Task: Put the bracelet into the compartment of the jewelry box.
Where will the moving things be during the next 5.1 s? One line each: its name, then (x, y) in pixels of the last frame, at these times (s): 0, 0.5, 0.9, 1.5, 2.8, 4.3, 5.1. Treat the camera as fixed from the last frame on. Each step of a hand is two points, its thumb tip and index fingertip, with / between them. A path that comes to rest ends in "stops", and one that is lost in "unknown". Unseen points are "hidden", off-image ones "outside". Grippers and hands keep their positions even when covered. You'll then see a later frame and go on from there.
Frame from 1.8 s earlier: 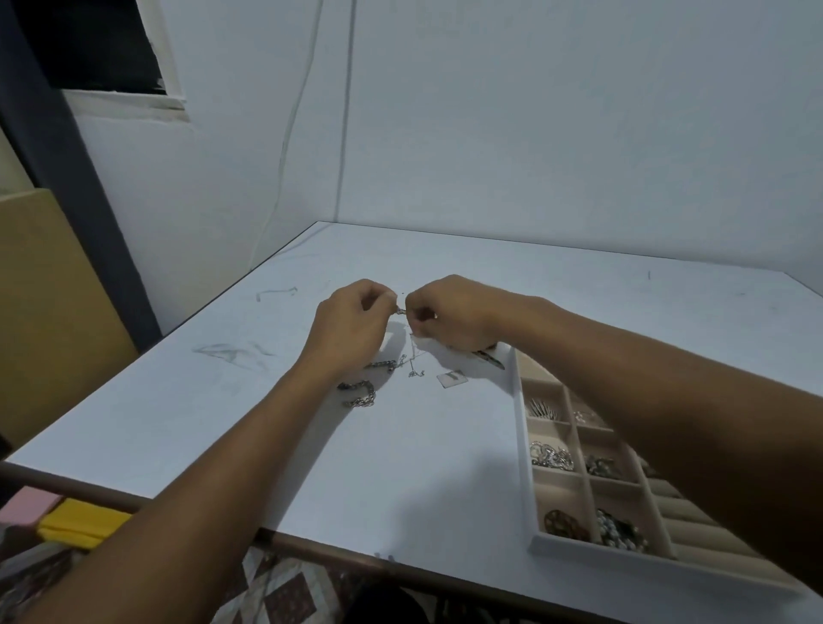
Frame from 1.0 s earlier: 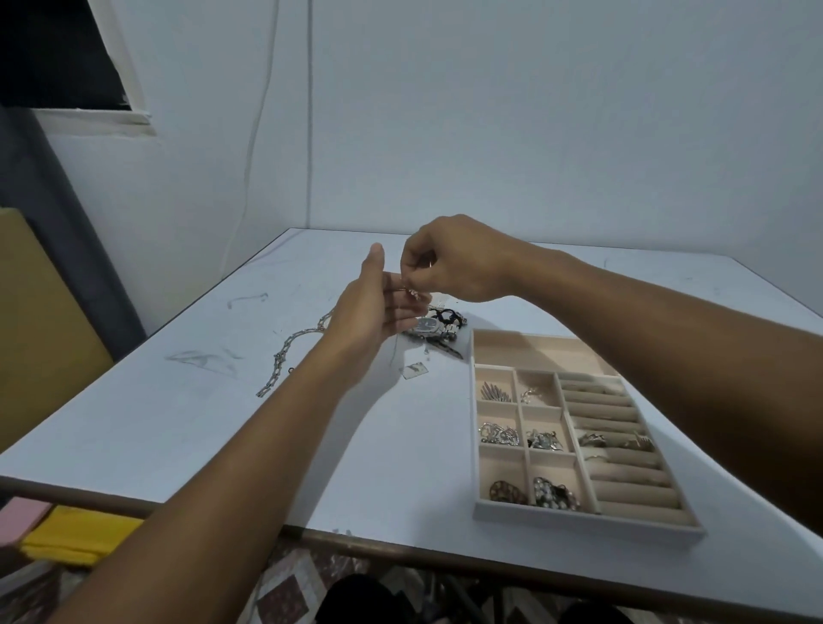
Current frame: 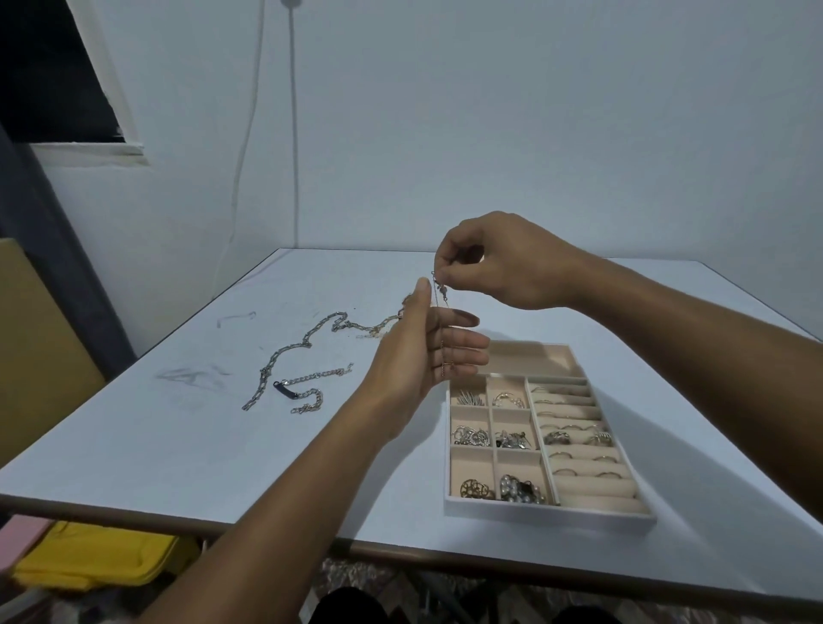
thin charm bracelet: (440, 316) (477, 343) (505, 374) (518, 406) hidden hidden hidden
left hand: (424, 280)/(478, 327) (459, 301)/(513, 353) (490, 316)/(541, 373) (496, 322)/(545, 384) (422, 359)/(442, 387) (396, 360)/(399, 363) (336, 331)/(335, 328)
right hand: (439, 271)/(441, 283) (477, 301)/(479, 310) (513, 325)/(510, 332) (523, 357)/(522, 363) (496, 422)/(491, 420) (419, 369)/(407, 361) (377, 332)/(373, 329)

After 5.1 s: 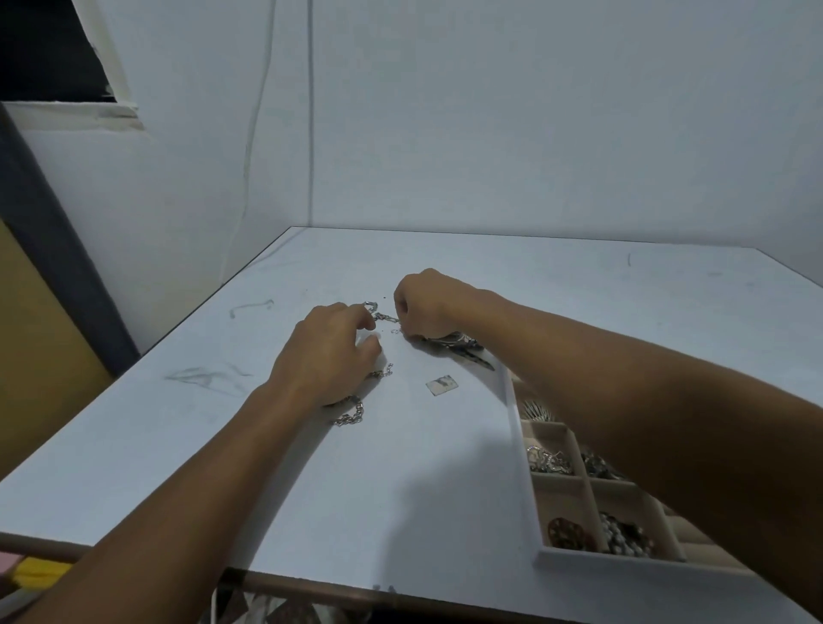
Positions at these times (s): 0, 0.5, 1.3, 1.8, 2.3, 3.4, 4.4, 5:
small delicate gold-tone bracelet: hidden (398, 329) (404, 314) (437, 317) (511, 341) (630, 431) hidden hidden
left hand: (374, 327)/(370, 322) (363, 322)/(360, 312) (367, 262)/(404, 290) (408, 260)/(451, 289) (481, 277)/(520, 313) (605, 335)/(634, 399) (524, 339)/(544, 374) (439, 393)/(454, 418)
right hand: (416, 327)/(411, 323) (410, 319)/(409, 320) (408, 299)/(406, 296) (434, 293)/(427, 293) (508, 319)/(514, 317) (627, 405)/(636, 396) (589, 433)/(584, 422) (596, 447)/(597, 448)

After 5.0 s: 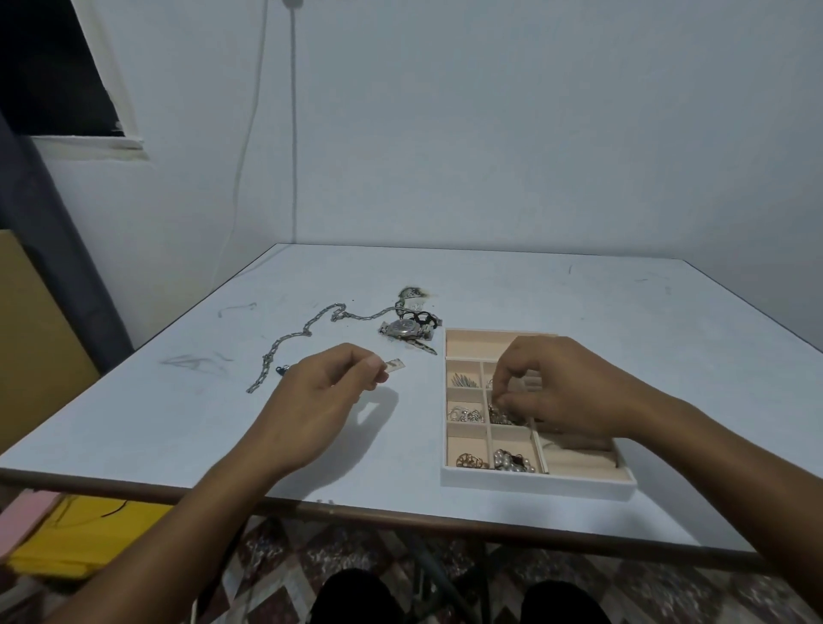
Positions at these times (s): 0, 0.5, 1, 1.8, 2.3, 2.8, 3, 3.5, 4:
chain bracelet with black plate: (283, 371) (283, 371) (286, 377) (334, 350) (362, 323) (423, 289) (447, 291) (480, 323) (470, 350)
left hand: (370, 355)/(384, 376) (296, 378)/(307, 376) (266, 368)/(276, 366) (316, 319)/(330, 335) (359, 283)/(380, 305) (415, 249)/(461, 284) (430, 260)/(483, 287) (465, 288)/(518, 322) (447, 309)/(508, 348)
right hand: (495, 399)/(496, 399) (363, 381)/(353, 359) (301, 383)/(313, 375) (337, 331)/(341, 329) (364, 272)/(366, 266) (416, 227)/(419, 222) (438, 225)/(441, 220) (478, 253)/(481, 249) (472, 281)/(475, 278)

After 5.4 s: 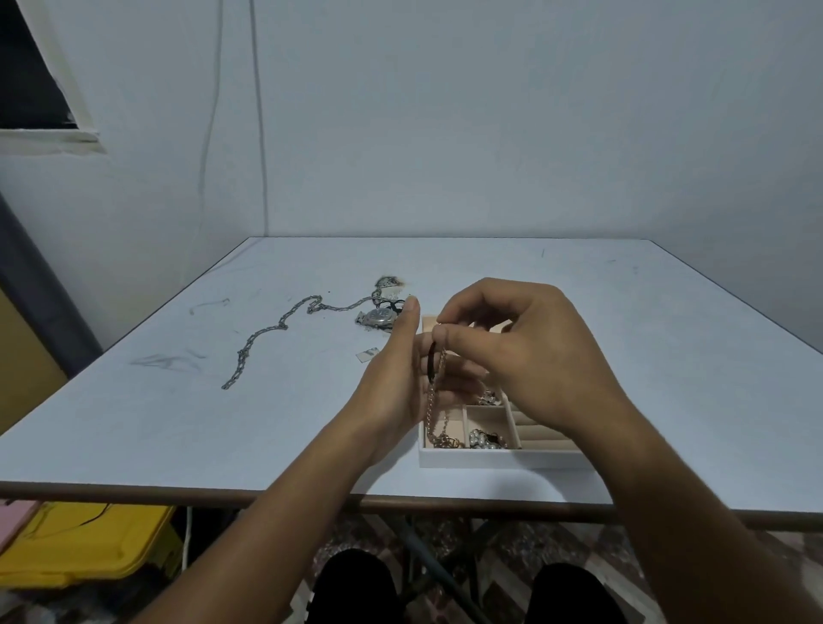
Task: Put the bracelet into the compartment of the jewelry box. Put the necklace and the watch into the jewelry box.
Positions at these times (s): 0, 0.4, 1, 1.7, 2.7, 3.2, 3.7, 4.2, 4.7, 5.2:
chain bracelet with black plate: (433, 386) (441, 398) (444, 418) (443, 435) stops
black looped bracelet: (393, 305) (393, 305) (393, 305) (393, 305) (393, 305) (393, 305) (393, 305) (393, 305) (396, 305) (475, 307)
left hand: (417, 297)/(484, 344) (425, 296)/(476, 365) (438, 321)/(482, 340) (420, 315)/(463, 337) (396, 391)/(401, 391) (395, 390)/(400, 389) (380, 366)/(384, 368) (425, 343)/(423, 350) (425, 352)/(425, 343) (429, 360)/(431, 349)
right hand: (437, 329)/(441, 331) (440, 336)/(443, 339) (443, 355)/(431, 353) (444, 357)/(443, 358) (439, 399)/(430, 391) (433, 405)/(431, 419) (429, 326)/(407, 322) (412, 295)/(385, 286) (405, 301)/(395, 306) (482, 308)/(470, 309)

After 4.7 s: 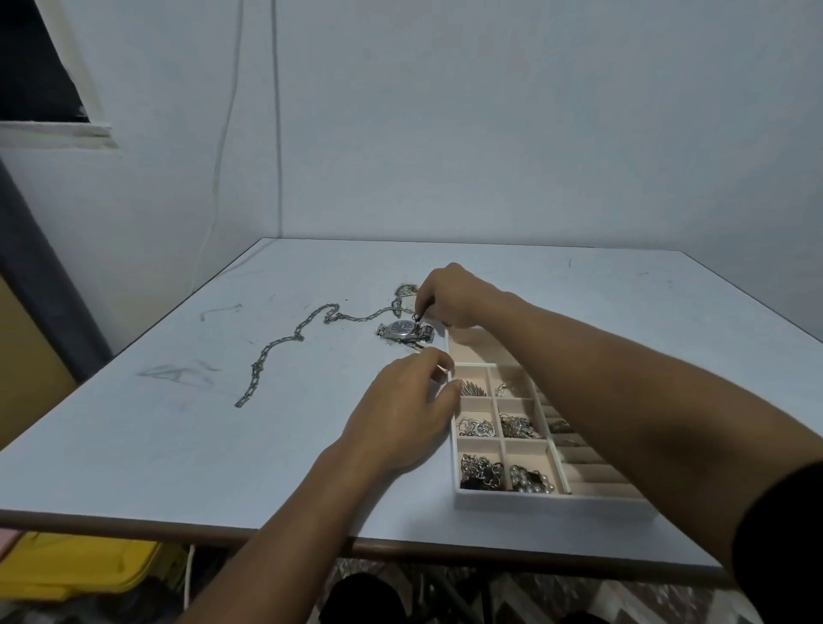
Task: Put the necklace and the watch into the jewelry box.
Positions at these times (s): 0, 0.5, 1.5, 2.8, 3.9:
black looped bracelet: (420, 319) (511, 327) (548, 360) (559, 361) hidden
left hand: (456, 375)/(455, 363) (462, 385)/(462, 371) (461, 390)/(456, 405) (469, 399)/(476, 390) (243, 378)/(237, 372)
right hand: (429, 313)/(417, 318) (515, 326)/(502, 326) (556, 355)/(533, 365) (561, 347)/(546, 359) (342, 319)/(345, 314)

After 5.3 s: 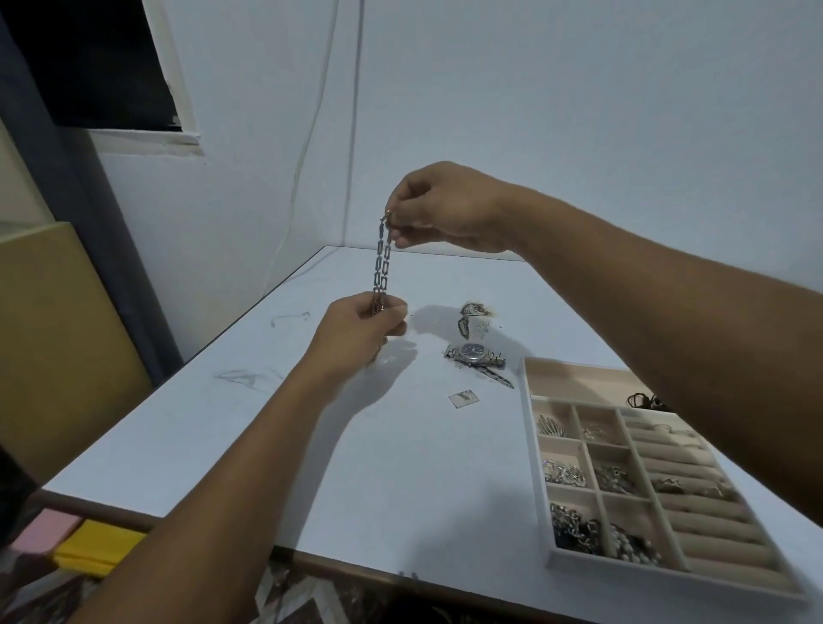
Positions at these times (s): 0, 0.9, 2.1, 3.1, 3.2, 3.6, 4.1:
long silver chain necklace: (382, 273) (381, 363) (556, 219) (572, 305) (569, 316) (559, 354) (558, 388)
left hand: (401, 309)/(404, 311) (405, 333)/(405, 332) (523, 233)/(577, 271) (552, 272)/(592, 329) (551, 272)/(591, 331) (550, 277)/(588, 335) (556, 290)/(580, 332)
right hand: (397, 218)/(391, 220) (400, 364)/(400, 361) (574, 143)/(570, 141) (587, 252)/(580, 248) (585, 264)/(579, 263) (570, 308)/(567, 307) (585, 314)/(580, 317)

